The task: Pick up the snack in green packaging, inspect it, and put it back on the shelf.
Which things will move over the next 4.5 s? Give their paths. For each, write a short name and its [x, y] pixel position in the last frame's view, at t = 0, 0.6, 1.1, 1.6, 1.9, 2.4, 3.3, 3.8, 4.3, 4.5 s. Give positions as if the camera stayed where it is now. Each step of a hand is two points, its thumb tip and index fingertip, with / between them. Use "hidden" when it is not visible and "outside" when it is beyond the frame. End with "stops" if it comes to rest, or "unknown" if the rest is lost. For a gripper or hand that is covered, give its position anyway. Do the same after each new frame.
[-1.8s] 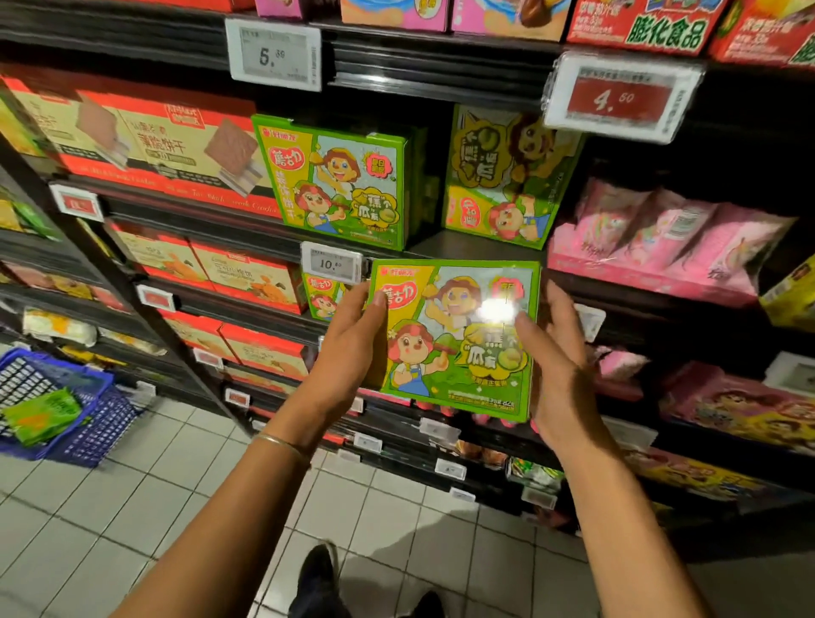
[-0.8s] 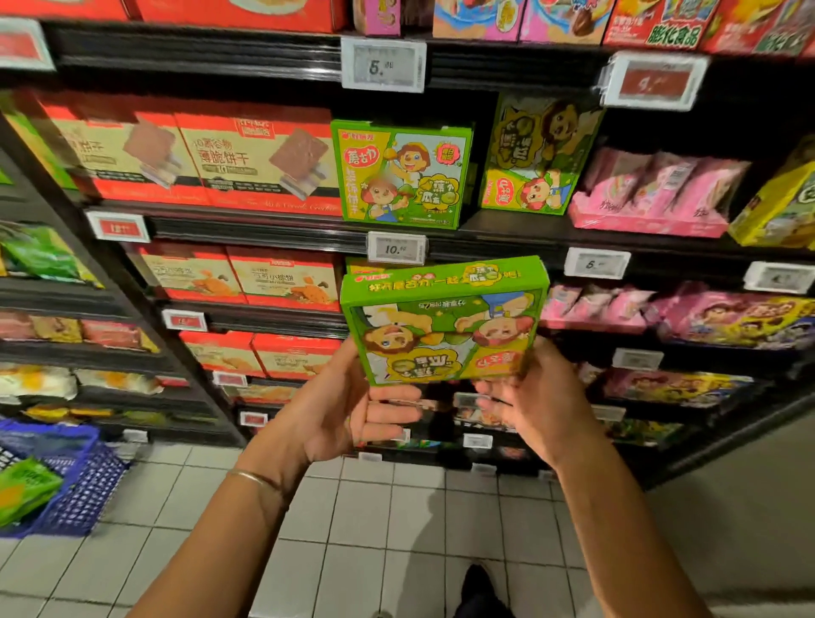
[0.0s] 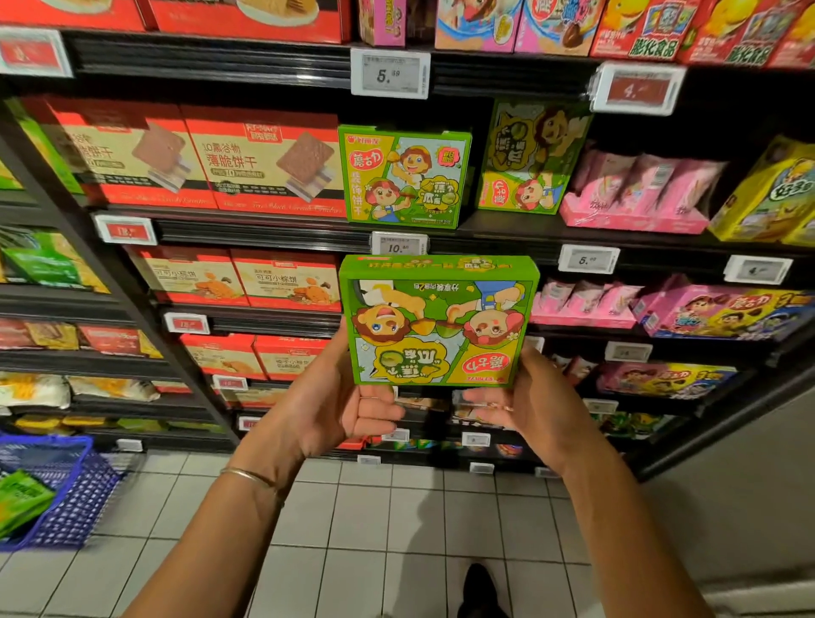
green cartoon snack box: [437, 321] [420, 366] [455, 418] [437, 396] [398, 342] [398, 346] [430, 352] [439, 344] stops
left hand: [355, 316]/[405, 372] [375, 288]/[387, 302] [466, 417]/[454, 340] [456, 412]/[454, 344] [344, 293]/[390, 301] [349, 340]/[400, 353] [332, 319]/[363, 321] [341, 310]/[377, 330] [344, 320]/[370, 332] [340, 328]/[367, 340]
right hand: [516, 338]/[476, 342] [445, 403]/[428, 393] [482, 374]/[450, 383] [460, 351]/[446, 349] [483, 337]/[448, 342] [494, 304]/[451, 318] [473, 339]/[446, 357] [465, 390]/[446, 393] [479, 384]/[460, 390] [478, 383]/[465, 385]

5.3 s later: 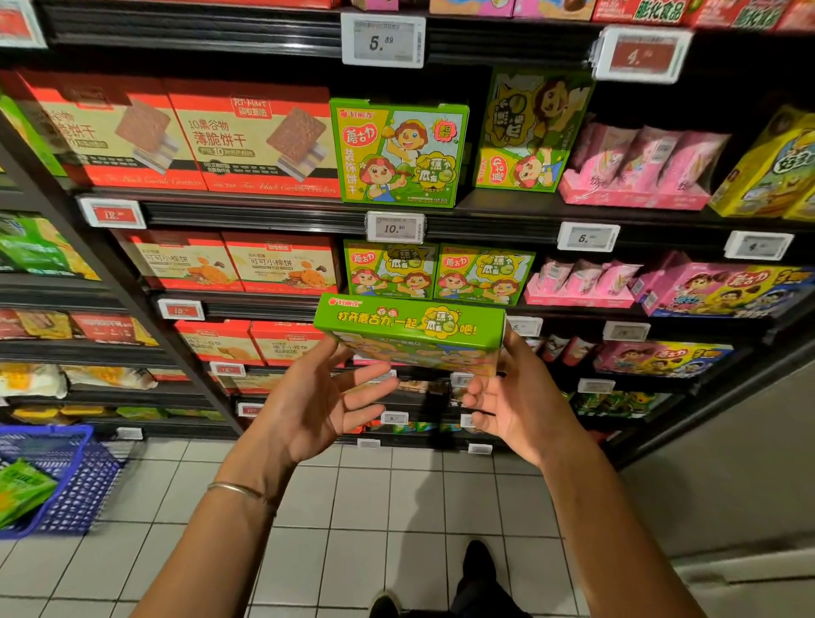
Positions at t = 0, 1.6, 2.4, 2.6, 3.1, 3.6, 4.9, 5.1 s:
green cartoon snack box: [410, 331] [475, 337] [539, 295] [563, 268] [552, 159] [549, 155] [527, 162] [529, 163]
left hand: [340, 336]/[370, 348] [402, 346]/[413, 325] [556, 305]/[532, 243] [556, 321]/[544, 261] [501, 205]/[498, 163] [497, 182]/[482, 163] [482, 181]/[449, 154] [479, 152]/[452, 91]
right hand: [501, 323]/[457, 355] [556, 293]/[525, 277] [518, 280]/[493, 286] unknown

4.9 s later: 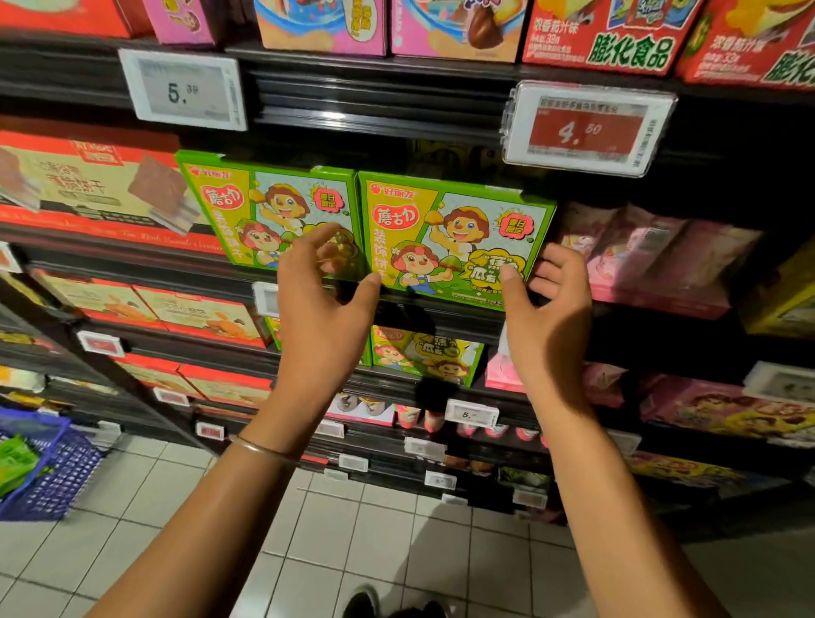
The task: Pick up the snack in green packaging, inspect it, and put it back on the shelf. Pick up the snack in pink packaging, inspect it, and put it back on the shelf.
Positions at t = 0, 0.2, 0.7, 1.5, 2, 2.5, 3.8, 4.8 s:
pink six-pack of snack cups: [656, 259] [656, 259] [656, 259] [639, 257] [654, 260] [676, 286] [679, 366] [549, 452]
left hand: [376, 271]/[338, 229] [364, 237]/[324, 152] [335, 237]/[316, 160] [614, 334]/[570, 261] [646, 320]/[575, 261] [632, 340]/[607, 306] [592, 381]/[580, 355] [453, 470]/[494, 501]
right hand: [506, 263]/[539, 247] [505, 261]/[541, 245] [505, 266]/[533, 250] [683, 311]/[727, 283] [695, 315]/[743, 279] [738, 334]/[762, 293] outside/[767, 352] [740, 440]/[683, 420]

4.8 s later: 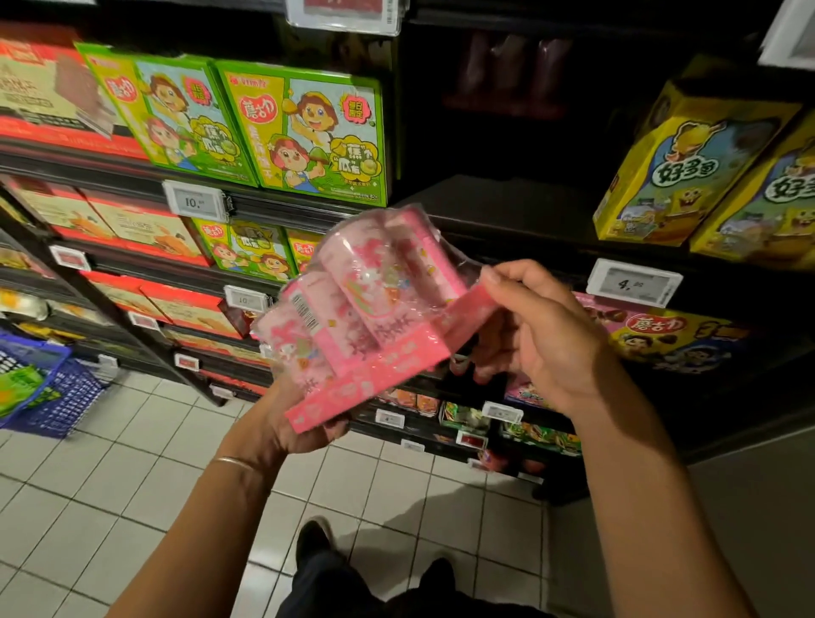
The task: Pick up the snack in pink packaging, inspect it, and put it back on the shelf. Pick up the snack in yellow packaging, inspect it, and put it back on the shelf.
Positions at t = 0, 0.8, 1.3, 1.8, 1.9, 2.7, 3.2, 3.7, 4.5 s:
pink six-pack of snack cups: [376, 316] [449, 213] [479, 202] [486, 230] [485, 243] [511, 188] [500, 187] [497, 172] [498, 164]
left hand: [323, 350]/[349, 373] [323, 273]/[369, 307] [354, 163]/[366, 231] [363, 229]/[396, 244] [373, 234]/[400, 245] [411, 179]/[437, 213] [440, 225]/[401, 207] [426, 210]/[398, 191] [534, 220]/[520, 179]
right hand: [485, 277]/[478, 283] [559, 254]/[508, 252] [510, 298]/[469, 285] [603, 250]/[551, 230] [611, 245]/[558, 230] [628, 205]/[604, 210] [592, 218]/[605, 213] [577, 228]/[589, 205] [667, 234]/[673, 215]

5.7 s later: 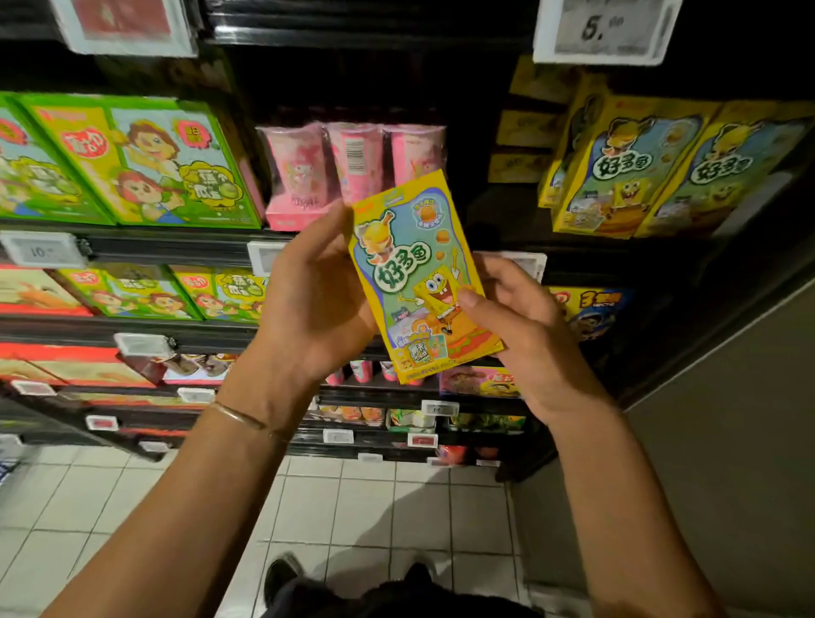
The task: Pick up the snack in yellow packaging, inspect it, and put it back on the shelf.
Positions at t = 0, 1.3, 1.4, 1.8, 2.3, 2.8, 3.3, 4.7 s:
yellow SpongeBob snack box: [423, 276] [387, 301] [376, 317] [375, 338] [392, 324] [359, 298] [372, 300] [507, 163]
left hand: [359, 213]/[404, 222] [341, 299]/[316, 230] [329, 299]/[326, 250] [329, 283]/[332, 297] [331, 278]/[357, 296] [339, 301]/[333, 263] [356, 297]/[314, 237] [489, 155]/[447, 119]
right hand: [462, 294]/[456, 264] [425, 324]/[388, 308] [426, 317]/[379, 324] [413, 318]/[386, 317] unknown

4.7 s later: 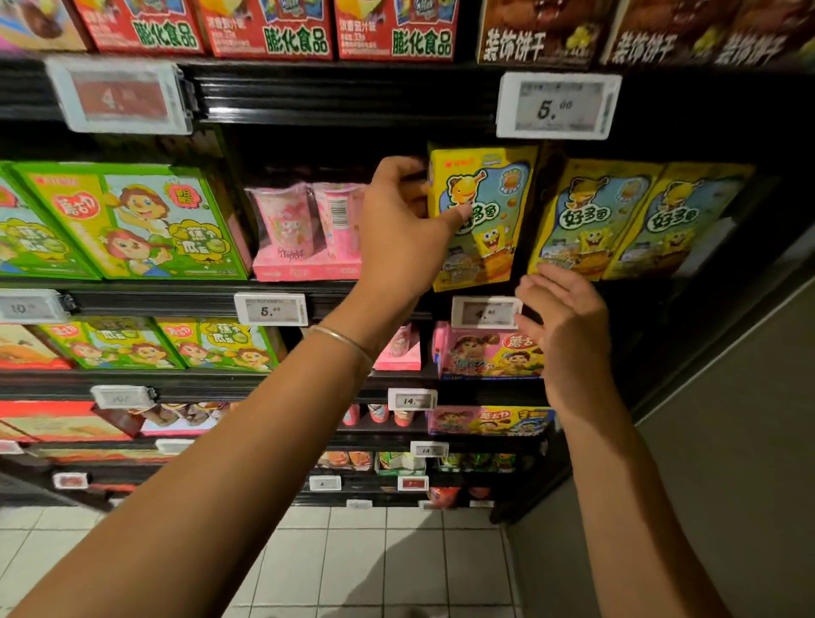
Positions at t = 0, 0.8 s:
yellow SpongeBob snack box: [480, 217] [509, 213]
left hand: [462, 210]/[423, 178] [489, 200]/[466, 189]
right hand: [524, 282]/[537, 265] [588, 265]/[570, 269]

